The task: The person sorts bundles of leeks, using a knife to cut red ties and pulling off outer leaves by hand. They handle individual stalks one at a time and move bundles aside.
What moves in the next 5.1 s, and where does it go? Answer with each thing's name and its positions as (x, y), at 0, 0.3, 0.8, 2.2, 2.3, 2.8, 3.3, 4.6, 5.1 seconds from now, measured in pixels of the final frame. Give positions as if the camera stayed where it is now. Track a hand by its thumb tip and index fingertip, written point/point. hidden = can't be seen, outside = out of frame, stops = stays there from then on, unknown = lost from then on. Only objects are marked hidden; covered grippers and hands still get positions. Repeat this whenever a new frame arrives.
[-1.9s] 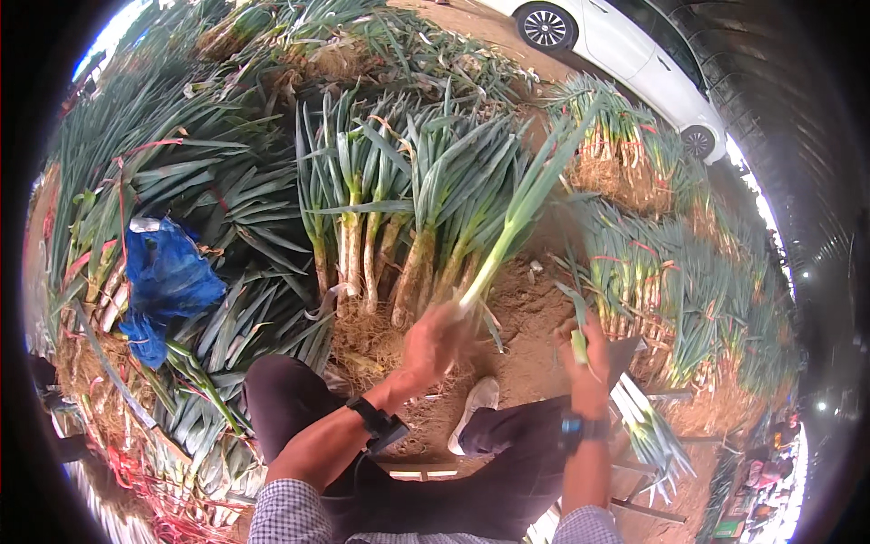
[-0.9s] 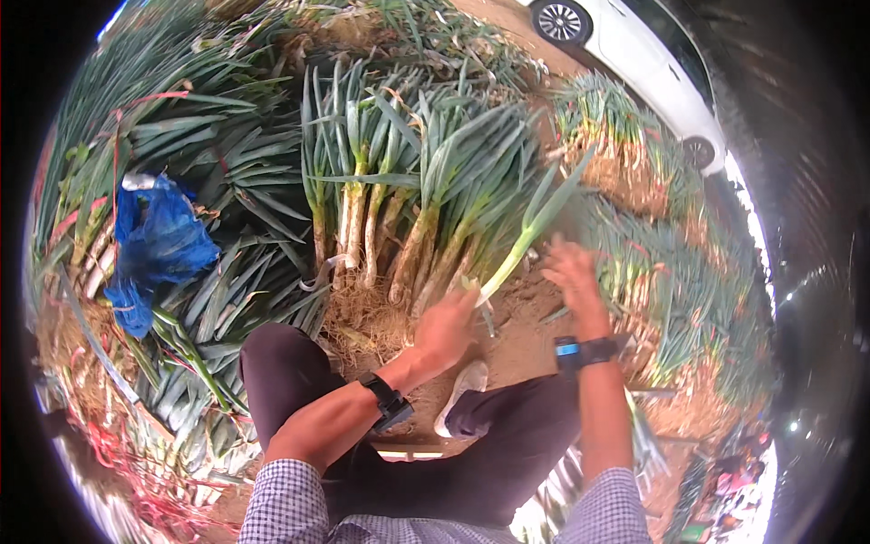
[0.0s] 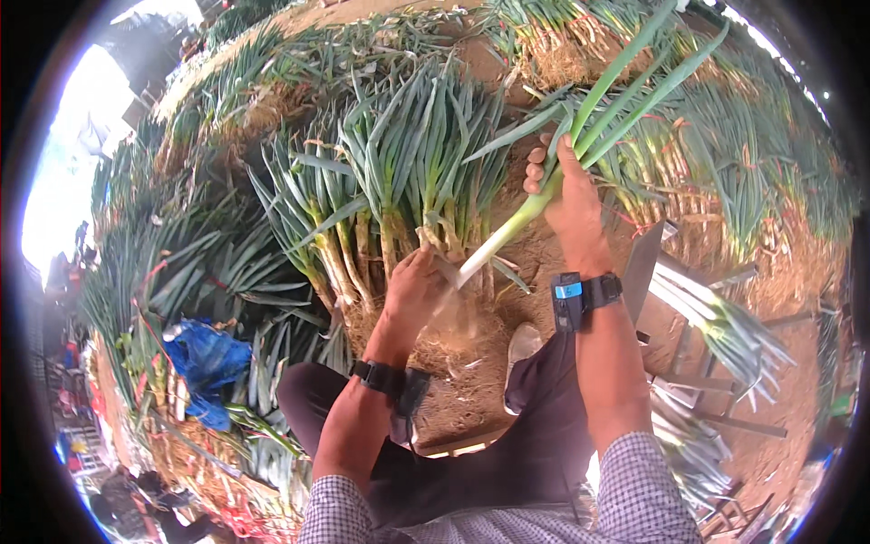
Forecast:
long leek with white stalk: (530, 211) (564, 215) (619, 213) (552, 190) (546, 192) (530, 196) (574, 200) (546, 209) (541, 201)
withered yellowish leek sheath: (443, 261) (415, 261) (353, 324) hidden hidden hidden hidden hidden hidden
white strip of leek skin: hidden hidden hidden hidden hidden hidden (361, 237) (289, 237) (289, 237)
left hand: (429, 243)/(447, 248) (376, 274)/(391, 283) (310, 325)/(309, 330) (459, 244)/(455, 226) (466, 243)/(462, 226) (449, 240)/(445, 238) (357, 232)/(361, 239) (477, 283)/(470, 269) (386, 239)/(399, 246)
right hand: (568, 136)/(549, 138) (604, 151)/(594, 158) (656, 163)/(646, 165) (591, 139)/(571, 132) (585, 141)/(566, 135) (562, 138)/(546, 137) (629, 140)/(599, 134) (590, 140)/(580, 152) (592, 139)/(582, 143)

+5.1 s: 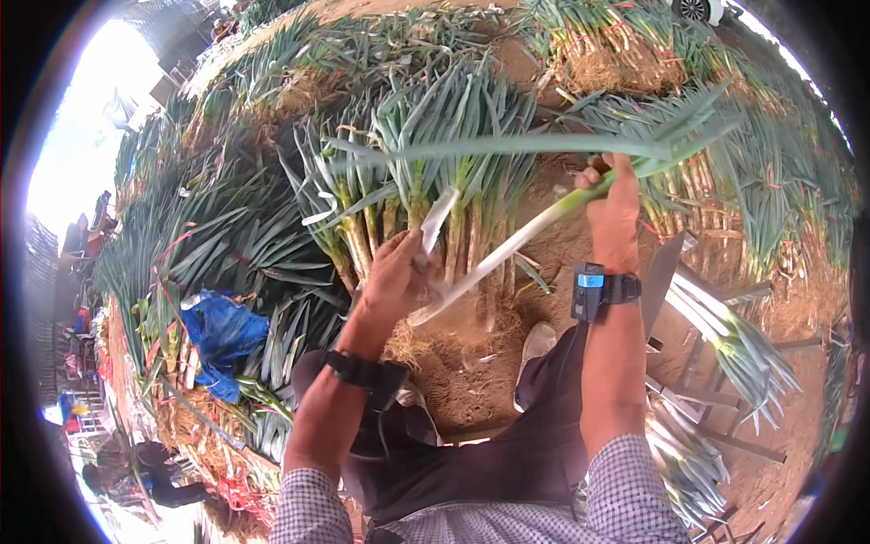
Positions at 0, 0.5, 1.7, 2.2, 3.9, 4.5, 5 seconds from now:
long leek with white stalk: (571, 203) (608, 208) (591, 191) (571, 179) (535, 157) (545, 163) (280, 229)
white strip of leek skin: (436, 220) (261, 256) hidden hidden hidden hidden hidden
left hand: (417, 226)/(430, 234) (270, 245)/(268, 242) (443, 294)/(437, 270) (425, 294)/(415, 291) (421, 297)/(420, 286) (387, 294)/(386, 279) (215, 222)/(268, 191)
right hand: (624, 147)/(614, 150) (644, 170)/(643, 166) (609, 157)/(606, 158) (588, 148)/(585, 148) (548, 129)/(546, 124) (561, 144)/(551, 141) (351, 252)/(344, 245)

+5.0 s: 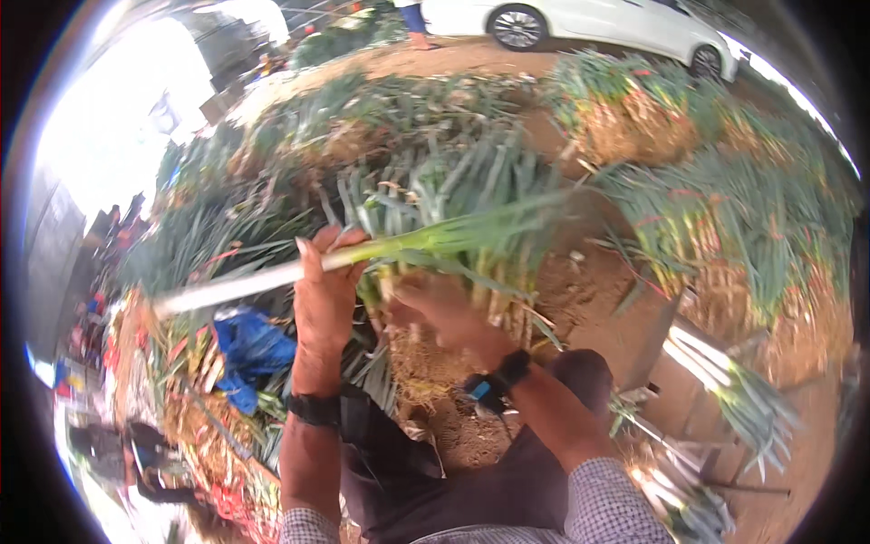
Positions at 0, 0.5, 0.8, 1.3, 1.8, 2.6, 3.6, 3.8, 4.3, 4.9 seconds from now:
leek with dirty yellowish stalk: hidden hidden hidden hidden hidden hidden (491, 278) (473, 263) (449, 276) (499, 282)
right hand: (399, 286)/(391, 282) (396, 341)/(392, 334) (386, 328)/(389, 327) (389, 330)/(393, 326) (403, 312)/(405, 310) (535, 270)/(512, 252) (465, 327)/(475, 328) (442, 314)/(452, 311) (452, 319)/(465, 310) (499, 314)/(513, 313)

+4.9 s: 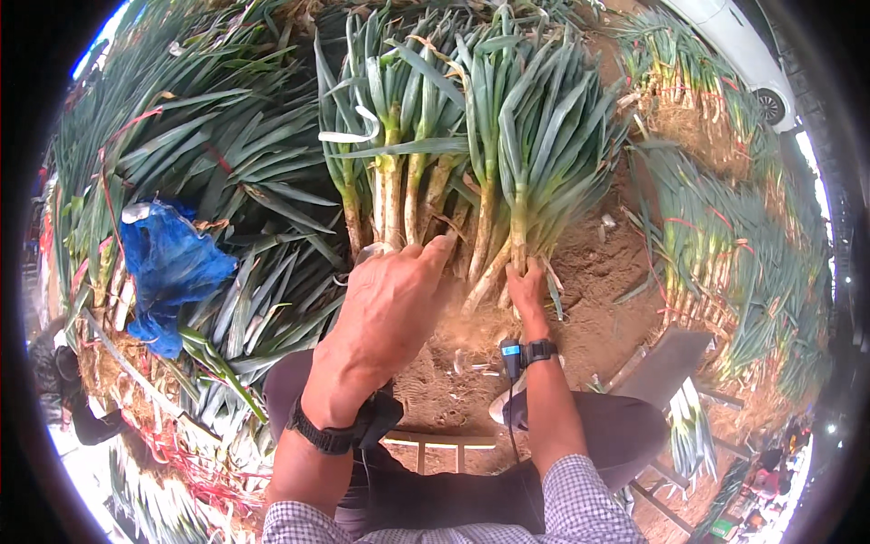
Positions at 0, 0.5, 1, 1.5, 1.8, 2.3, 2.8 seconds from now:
leek with dirty yellowish stalk: (518, 218) (488, 198) (552, 206) (657, 182) (665, 232) (632, 263) (560, 254)
left hand: (444, 281)/(436, 246) (447, 284)/(438, 247) (426, 268)/(416, 248) (508, 273)/(494, 194) (570, 325)/(556, 307) (573, 346)/(568, 342) (533, 262)/(531, 252)
right hand: (508, 259)/(521, 261) (472, 216)/(500, 199) (529, 215)/(530, 206) (615, 171)/(609, 171) (647, 242)/(634, 215) (658, 240)/(646, 222) (615, 286)/(620, 258)

